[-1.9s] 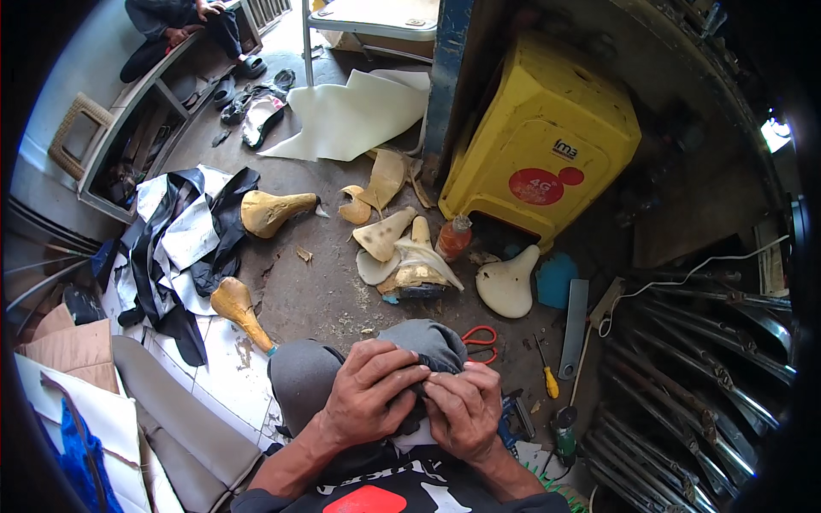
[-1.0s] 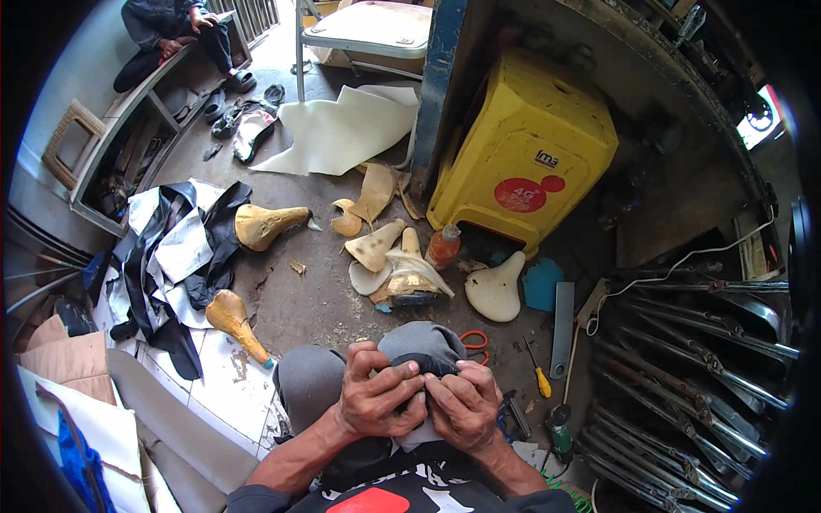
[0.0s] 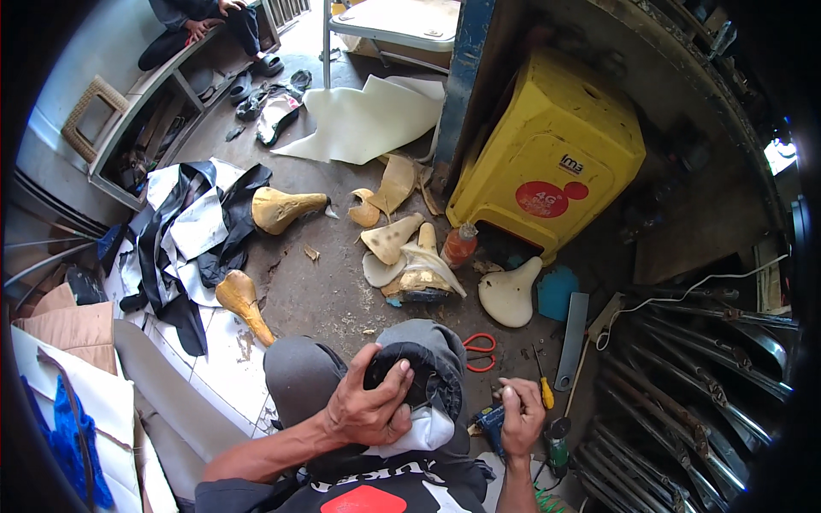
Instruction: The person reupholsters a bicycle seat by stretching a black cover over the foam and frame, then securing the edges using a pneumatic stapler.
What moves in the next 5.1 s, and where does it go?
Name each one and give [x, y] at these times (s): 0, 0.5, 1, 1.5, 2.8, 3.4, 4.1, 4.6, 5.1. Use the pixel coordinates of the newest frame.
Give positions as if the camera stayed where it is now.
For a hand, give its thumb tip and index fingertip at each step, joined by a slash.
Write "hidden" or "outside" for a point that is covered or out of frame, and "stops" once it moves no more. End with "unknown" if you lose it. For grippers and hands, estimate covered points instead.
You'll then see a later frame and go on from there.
bicycle seat with black cover: [413, 391] [410, 385] [416, 392] [415, 386] [407, 390] [404, 385] [418, 378] [419, 384] [394, 368]
blue pneumatic stapler: [490, 426] [499, 413] [452, 432] [421, 409] [481, 418] [404, 402] [432, 381] [544, 401] [509, 366]
left hand: [398, 405]/[404, 373] [406, 397]/[407, 374] [407, 403]/[401, 383] [415, 404]/[415, 380] [419, 407]/[422, 387] [426, 408]/[431, 384] [431, 405]/[445, 376] [409, 388]/[435, 349] [443, 387]/[436, 368]
right hand: [493, 397]/[495, 388] [494, 425]/[514, 412] [510, 440]/[492, 392] [499, 422]/[491, 396] [473, 419]/[494, 382] [498, 434]/[489, 393] [511, 415]/[515, 397] [509, 418]/[522, 411] [442, 397]/[471, 370]

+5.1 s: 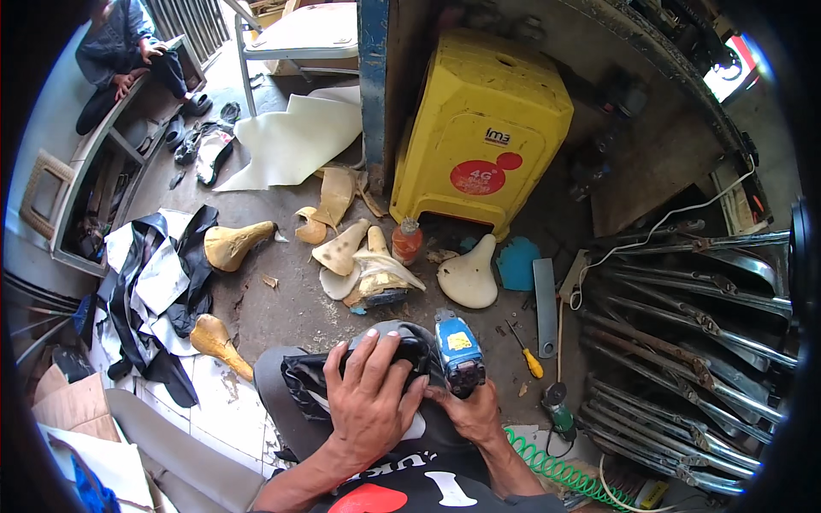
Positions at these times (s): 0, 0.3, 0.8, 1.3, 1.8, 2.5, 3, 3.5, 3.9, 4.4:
bicycle seat with black cover: [366, 374] [363, 372] [357, 374] [361, 364] [356, 368] [354, 370] [351, 363] [372, 376] [365, 381] [346, 386]
blue pneumatic stapler: [459, 353] [450, 356] [451, 354] [450, 352] [447, 416] [414, 407] [401, 421] [472, 446] [463, 455] [448, 486]
left hand: [418, 383]/[405, 367] [417, 380]/[408, 369] [411, 375]/[396, 367] [399, 372]/[387, 365] [403, 364]/[392, 360] [404, 369]/[398, 347] [386, 363]/[382, 336] [392, 372]/[384, 337] [404, 373]/[389, 342] [388, 367]/[381, 335]
right hand: [423, 393]/[447, 361] [419, 396]/[443, 359] [412, 392]/[442, 352] [404, 388]/[446, 345] [466, 422]/[463, 382] [478, 408]/[458, 372] [478, 410]/[471, 369] [501, 450]/[515, 442] [497, 429]/[505, 424] [471, 390]/[484, 380]

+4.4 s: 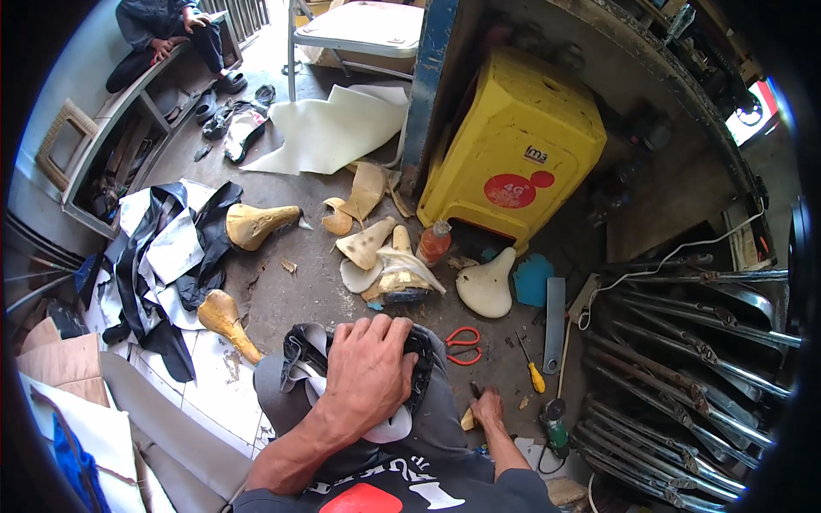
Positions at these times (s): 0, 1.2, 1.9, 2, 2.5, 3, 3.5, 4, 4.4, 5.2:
bicycle seat with black cover: [366, 374] [361, 369] [377, 368] [381, 364] [409, 374] [408, 365] [406, 363] [409, 377] [411, 381] [415, 381]
small black pliers: [476, 391] [455, 360] [524, 392] stops
left hand: [410, 360]/[407, 326] [412, 348]/[403, 328] [411, 355]/[405, 317] [412, 354]/[408, 318] [403, 332]/[399, 314] [397, 325]/[392, 313] [384, 316]/[381, 307] [414, 371]/[402, 321] [390, 369]/[398, 333] [390, 372]/[413, 338]
right hand: [471, 398]/[484, 389] [459, 369]/[467, 356] [420, 381]/[445, 344] [418, 373]/[442, 335] [440, 336]/[441, 323] [422, 318]/[422, 309] [417, 315]/[416, 309] [422, 341]/[419, 326] [424, 375]/[416, 361] [434, 374]/[430, 359]

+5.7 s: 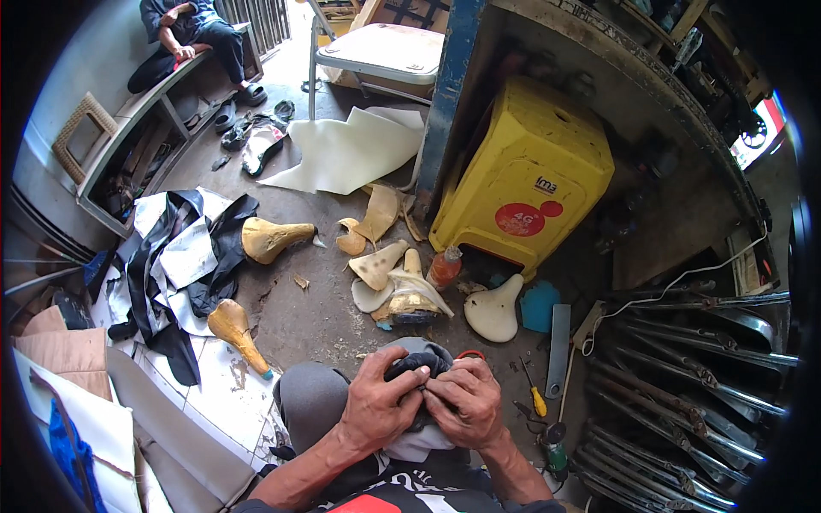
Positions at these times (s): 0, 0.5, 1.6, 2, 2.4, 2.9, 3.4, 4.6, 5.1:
bicycle seat with black cover: [418, 395] [415, 394] [402, 393] [378, 397] [376, 408] [381, 409] [381, 406] [389, 415] [394, 415]
blue pneumatic stapler: hidden hidden [491, 470] [492, 474] [521, 422] [480, 426] [480, 426] [481, 427] [475, 422]
left hand: [413, 387]/[427, 368] [417, 398]/[422, 370] [403, 372]/[412, 364] [398, 370]/[408, 367] [402, 387]/[411, 382] [405, 393]/[413, 387] [411, 395]/[416, 386] [420, 404]/[419, 393] [414, 421]/[426, 398]
right hand: [428, 393]/[428, 382] [429, 394]/[429, 379] [481, 477]/[498, 471] [479, 478]/[493, 473] [507, 443]/[513, 424] [492, 446]/[472, 401] [491, 446]/[475, 405] [491, 450]/[480, 411] [493, 437]/[490, 414]

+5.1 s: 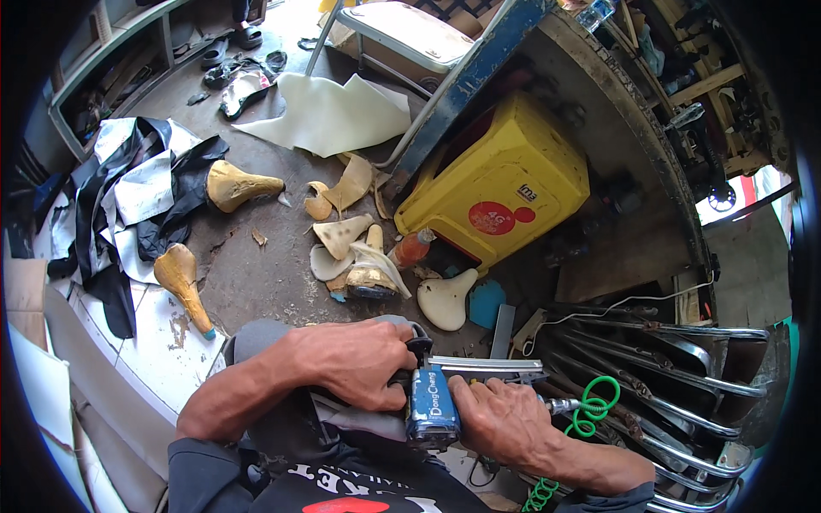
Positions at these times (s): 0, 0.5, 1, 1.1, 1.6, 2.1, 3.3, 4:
bicycle seat with black cover: [369, 387] [370, 387] [368, 385] [369, 385] [373, 384] [359, 381] [387, 385] [380, 374]
blue pneumatic stapler: [440, 401] [444, 410] [440, 404] [437, 404] [483, 395] [440, 365] [465, 392] [465, 392]
left hand: [394, 393]/[401, 372] [391, 394]/[404, 365] [390, 394]/[405, 364] [391, 395]/[405, 367] [378, 392]/[397, 362] [401, 412]/[395, 381] [398, 394]/[390, 379] [400, 381]/[386, 373]
right hand: [465, 415]/[464, 392] [469, 426]/[459, 390] [467, 416]/[458, 384] [464, 414]/[460, 388] [456, 426]/[474, 390] [393, 398]/[433, 360] [406, 399]/[427, 369] [388, 379]/[405, 340]

